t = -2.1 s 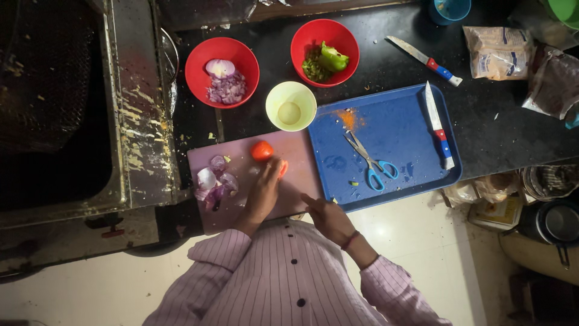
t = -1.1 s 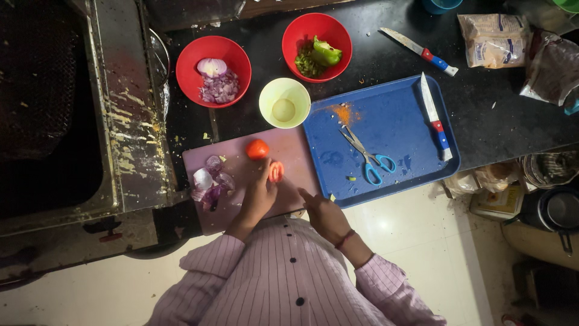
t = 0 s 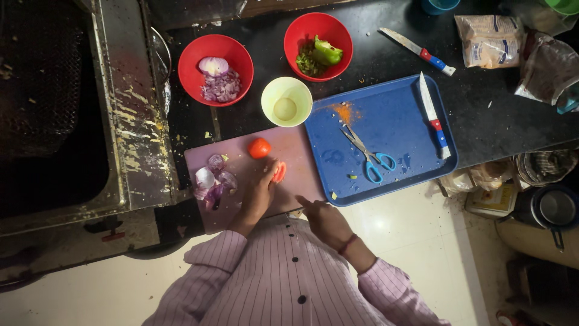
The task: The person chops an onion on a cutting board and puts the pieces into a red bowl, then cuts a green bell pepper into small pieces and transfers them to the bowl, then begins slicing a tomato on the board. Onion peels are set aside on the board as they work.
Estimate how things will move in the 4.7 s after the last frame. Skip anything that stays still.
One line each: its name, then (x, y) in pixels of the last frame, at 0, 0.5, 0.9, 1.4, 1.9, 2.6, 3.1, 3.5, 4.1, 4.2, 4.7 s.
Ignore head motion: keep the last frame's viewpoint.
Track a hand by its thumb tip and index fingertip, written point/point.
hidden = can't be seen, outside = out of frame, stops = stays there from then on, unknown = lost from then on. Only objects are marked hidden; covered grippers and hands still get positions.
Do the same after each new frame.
cut tomato half: (279, 171) (280, 171) (276, 170) (267, 166) (255, 167) (262, 168) (258, 166) (254, 165) (256, 167) (254, 168) (251, 169)
small paring knife: (291, 195) (294, 184) (291, 186) (289, 191) (285, 196) (283, 191) (283, 189) (281, 189) (278, 187) stops
left hand: (273, 180)/(277, 160) (273, 180)/(277, 162) (273, 175)/(272, 157) (264, 160)/(263, 154) (252, 162)/(249, 154) (259, 165)/(258, 159) (255, 162)/(254, 157) (248, 159)/(248, 155) (251, 169)/(248, 164) stops
right hand: (307, 210)/(298, 194) (307, 200)/(299, 184) (308, 204)/(297, 186) (308, 210)/(296, 194) (299, 212)/(292, 200) (298, 208)/(289, 192) (302, 208)/(291, 192) (299, 209)/(289, 192) (293, 209)/(289, 191) (294, 209)/(291, 190) (290, 209)/(284, 194)

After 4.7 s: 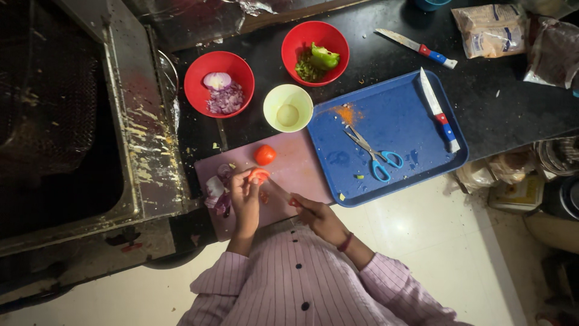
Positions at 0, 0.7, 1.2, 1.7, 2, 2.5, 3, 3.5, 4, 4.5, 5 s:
cut tomato half: (259, 176) (294, 173) (295, 187) (298, 188) stops
small paring knife: (283, 193) (322, 184) (319, 193) (310, 192) (309, 194) (312, 203) (310, 207) (304, 188) (301, 184) (304, 197) (309, 207)
left hand: (256, 179)/(252, 172) (290, 177)/(294, 170) (299, 195)/(292, 179) (296, 195)/(296, 176) (297, 197)/(295, 178) (299, 198)/(294, 180) (300, 196)/(297, 179) (298, 194)/(295, 177) (297, 195)/(296, 179) (300, 193)/(297, 175) (300, 192)/(297, 175)
right hand: (299, 212)/(292, 198) (329, 204)/(327, 192) (329, 214)/(327, 196) (322, 217)/(318, 195) (319, 212)/(316, 193) (326, 230)/(322, 209) (319, 231)/(316, 209) (312, 210)/(310, 190) (313, 210)/(307, 188) (314, 222)/(313, 201) (320, 234)/(316, 215)

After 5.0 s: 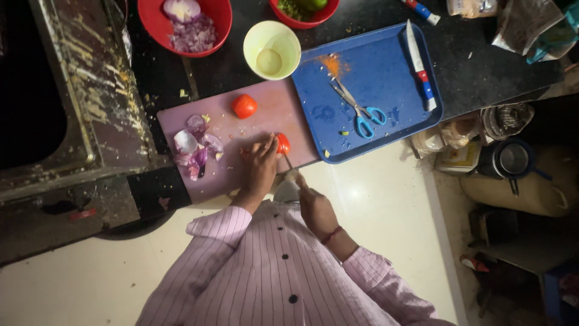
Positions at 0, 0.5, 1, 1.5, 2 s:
small paring knife: (290, 167) (286, 162) (283, 155) (287, 161) (282, 153)
left hand: (282, 150)/(278, 132) (274, 151)/(276, 134) (277, 150)/(278, 135) (275, 151)/(277, 139) (276, 155)/(278, 147)
right hand: (302, 194)/(298, 174) (293, 182)/(290, 160) (292, 178)/(289, 156) (300, 190)/(298, 167) (291, 175)/(287, 152)

